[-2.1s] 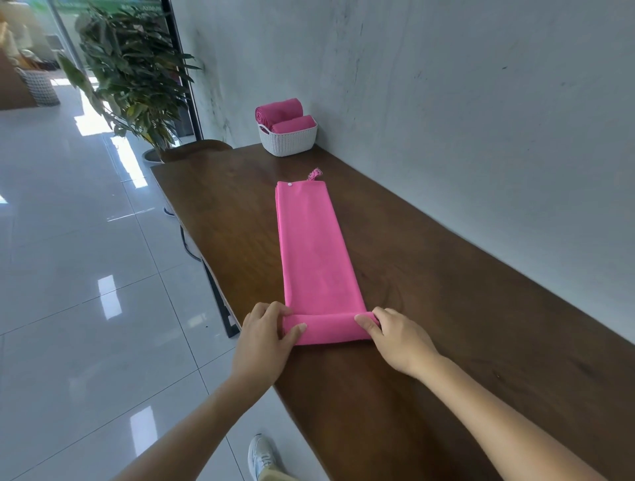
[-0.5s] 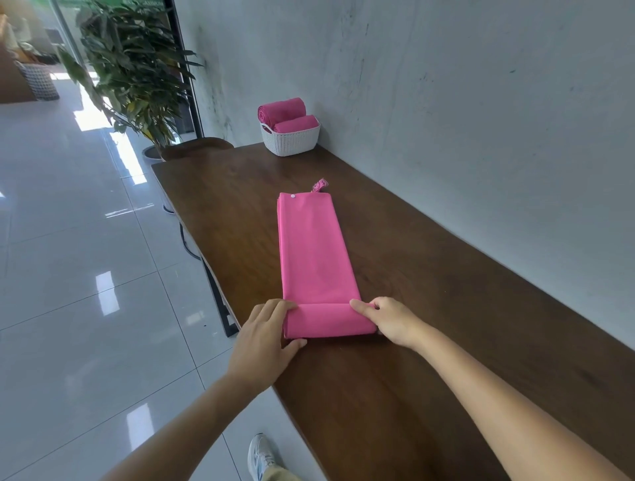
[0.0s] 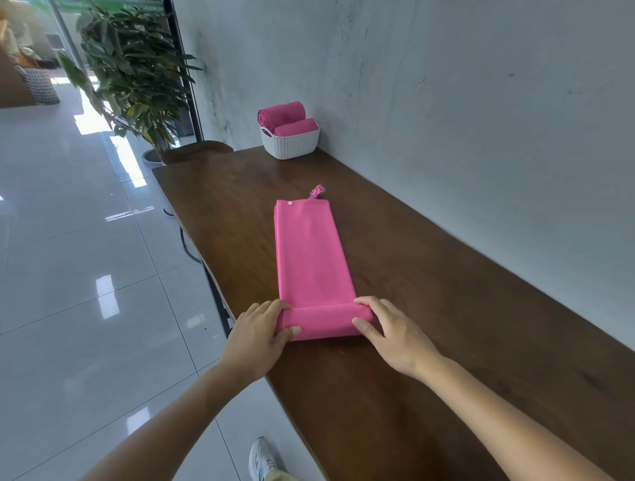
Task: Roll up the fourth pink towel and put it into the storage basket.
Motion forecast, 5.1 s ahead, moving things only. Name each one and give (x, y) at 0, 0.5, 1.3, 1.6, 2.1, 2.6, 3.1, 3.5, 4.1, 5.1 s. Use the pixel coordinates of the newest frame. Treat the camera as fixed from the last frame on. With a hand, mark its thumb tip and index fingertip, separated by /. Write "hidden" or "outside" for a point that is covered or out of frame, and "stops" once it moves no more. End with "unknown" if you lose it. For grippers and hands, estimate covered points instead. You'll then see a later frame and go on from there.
pink towel: (316, 274) (314, 284) (312, 281) (311, 291) (310, 289) (309, 286) (309, 302) (307, 302) (305, 304) (306, 318)
left hand: (300, 322)/(290, 303) (292, 310)/(281, 316) (294, 326)/(286, 301) (290, 323)/(288, 317) (287, 310)/(288, 306) (297, 324)/(287, 300) (292, 312)/(284, 319) (288, 310)/(285, 303) (298, 332)/(281, 309) (290, 337)/(278, 311)
right hand: (356, 317)/(356, 298) (348, 317)/(354, 323) (351, 300)/(355, 305) (342, 335)/(350, 318) (340, 307)/(352, 324) (338, 302)/(348, 295) (334, 346)/(348, 304) (332, 332)/(348, 304) (332, 307)/(342, 300) (333, 311)/(342, 318)

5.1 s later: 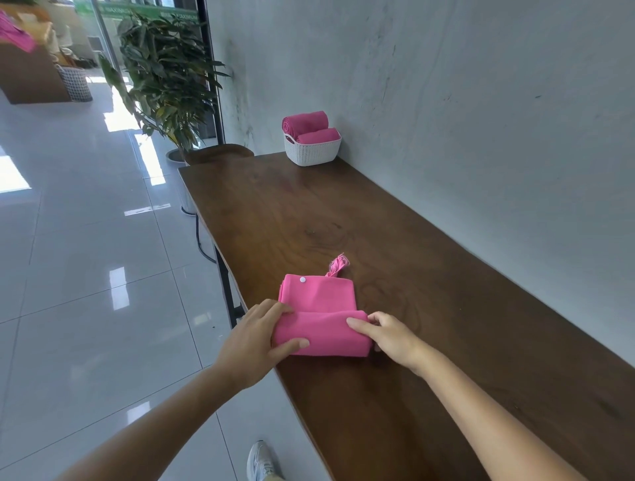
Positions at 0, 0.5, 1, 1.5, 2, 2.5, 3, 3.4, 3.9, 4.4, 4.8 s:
pink towel: (321, 321) (319, 323) (323, 331) (327, 322) (328, 334) (336, 327) (328, 320) (314, 316) (282, 336) (264, 341) (249, 344)
left hand: (307, 338)/(295, 312) (303, 331)/(295, 315) (304, 317)/(291, 306) (307, 344)/(304, 300) (319, 331)/(309, 321) (323, 311)/(325, 298) (357, 341)/(322, 291) (348, 322)/(318, 286) (295, 300)/(279, 279) (278, 297)/(261, 283) (258, 295)/(245, 291)
right hand: (348, 317)/(356, 324) (349, 317)/(350, 300) (355, 305)/(356, 313) (356, 290)/(360, 307) (368, 310)/(367, 322) (368, 309)/(368, 308) (377, 295)/(363, 311) (363, 295)/(350, 289) (333, 326)/(322, 328) (329, 335)/(313, 338) (300, 338)/(317, 336)

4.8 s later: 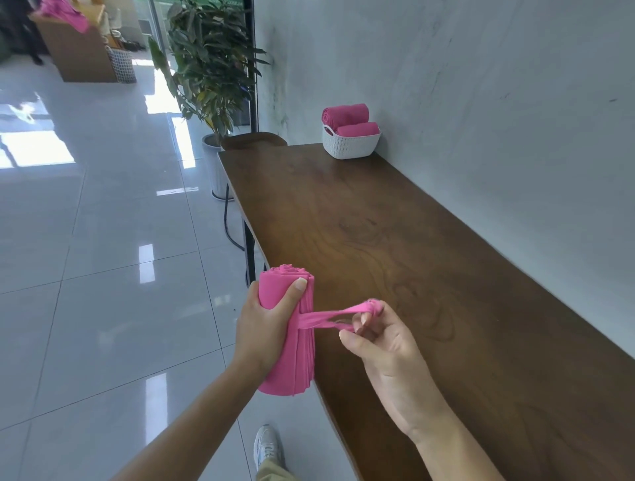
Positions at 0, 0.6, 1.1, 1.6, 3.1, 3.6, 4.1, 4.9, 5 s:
pink towel: (289, 330) (253, 297) (244, 246) (242, 219) (176, 163) (240, 140) (306, 110) (360, 112) (358, 110)
left hand: (300, 283)/(284, 278) (264, 259)/(246, 254) (257, 224)/(243, 221) (260, 208)/(260, 203) (169, 173)/(187, 158) (238, 148)/(240, 136) (309, 115)/(302, 108) (358, 119)/(356, 109) (357, 117)/(356, 107)
right hand: (342, 331)/(359, 330) (329, 274)/(320, 278) (284, 228)/(287, 227) (253, 193)/(268, 197) (193, 160)/(201, 151) (306, 181)/(317, 182) (317, 187)/(330, 184) (318, 182)/(334, 179) (321, 176)/(338, 175)

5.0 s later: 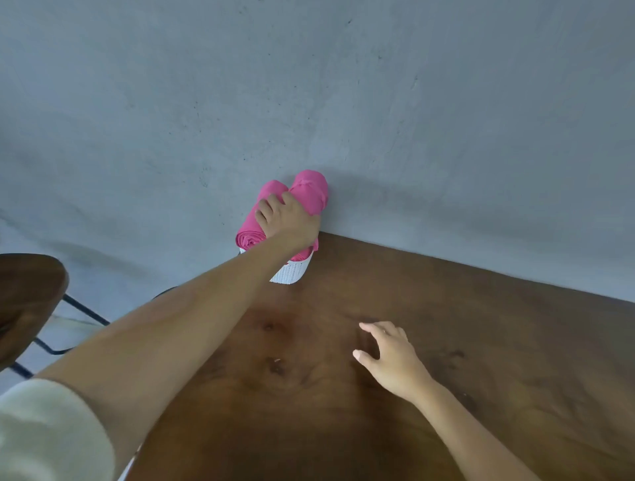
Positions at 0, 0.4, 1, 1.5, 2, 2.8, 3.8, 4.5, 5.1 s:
pink towel: (307, 205) (300, 208) (298, 213) (316, 268) (360, 415) (382, 471) outside outside outside
pink towel: (257, 217) (257, 217) (266, 223) (275, 277) (298, 403) (300, 479) (286, 433) (222, 449) (216, 436)
pink towel: (302, 226) (302, 226) (302, 226) (311, 323) (344, 472) hidden (356, 460) (356, 460) (348, 433)
white storage basket: (287, 267) (287, 267) (280, 269) (290, 328) (315, 452) (314, 476) stops
left hand: (312, 217)/(283, 196) (279, 209)/(256, 195) (257, 216)/(256, 228) (264, 276)/(263, 279) (282, 426)/(274, 388) outside/(256, 446) (274, 455)/(248, 393) outside/(196, 432) outside/(276, 428)
right hand: (356, 349)/(360, 322) (320, 227)/(335, 228) (307, 215)/(301, 235) (330, 277)/(309, 296) (383, 443)/(351, 427) (345, 478)/(329, 434) outside/(448, 479) outside (307, 456)/(369, 438)

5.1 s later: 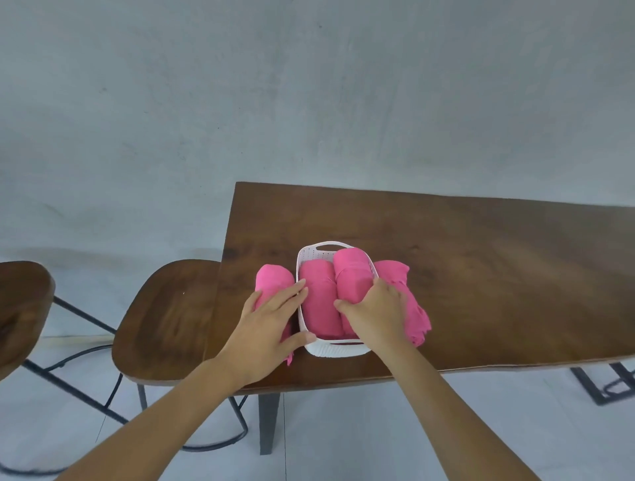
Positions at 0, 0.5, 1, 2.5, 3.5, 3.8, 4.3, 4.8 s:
pink towel: (354, 285) (346, 279) (370, 279) (426, 290) (366, 289) stops
pink towel: (319, 298) (319, 298) (323, 297) (340, 292) (323, 283) (322, 289) (322, 297) (325, 296)
left hand: (314, 332)/(308, 288) (313, 331)/(305, 283) (333, 314)/(325, 273) (371, 290)/(329, 282) (340, 286)/(314, 257) (338, 288)/(320, 274) (338, 284)/(315, 286) (333, 301)/(318, 277)
right hand: (332, 299)/(368, 287) (327, 296)/(363, 268) (372, 282)/(391, 262) (430, 297)/(442, 274) (369, 275)/(378, 255) (359, 278)/(365, 264) (353, 280)/(365, 270) (368, 293)/(351, 263)

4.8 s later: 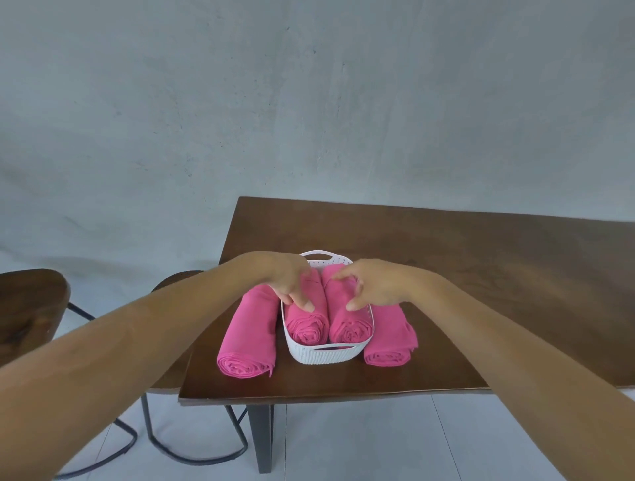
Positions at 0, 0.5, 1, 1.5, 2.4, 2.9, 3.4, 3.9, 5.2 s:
pink towel: (390, 328) (390, 328) (390, 328) (394, 319) (403, 318) (372, 282) (360, 290) (346, 280) (276, 174)
pink towel: (250, 330) (250, 330) (250, 330) (252, 328) (255, 296) (302, 286) (317, 290) (306, 281) (253, 176)
white storage basket: (326, 330) (326, 330) (326, 330) (326, 330) (326, 330) (326, 330) (326, 330) (317, 330) (266, 218)
left hand: (313, 313)/(302, 289) (314, 333)/(312, 289) (310, 315)/(297, 263) (270, 302)/(241, 298) (272, 286)/(260, 278) (320, 271)/(280, 248) (331, 275)/(293, 250) (313, 265)/(283, 244) (261, 170)/(246, 165)
right hand: (349, 306)/(334, 276) (340, 331)/(334, 278) (358, 297)/(363, 270) (376, 320)/(401, 303) (395, 313)/(416, 311) (362, 270)/(365, 274) (339, 276)/(360, 243) (333, 271)/(349, 247) (276, 174)/(290, 163)

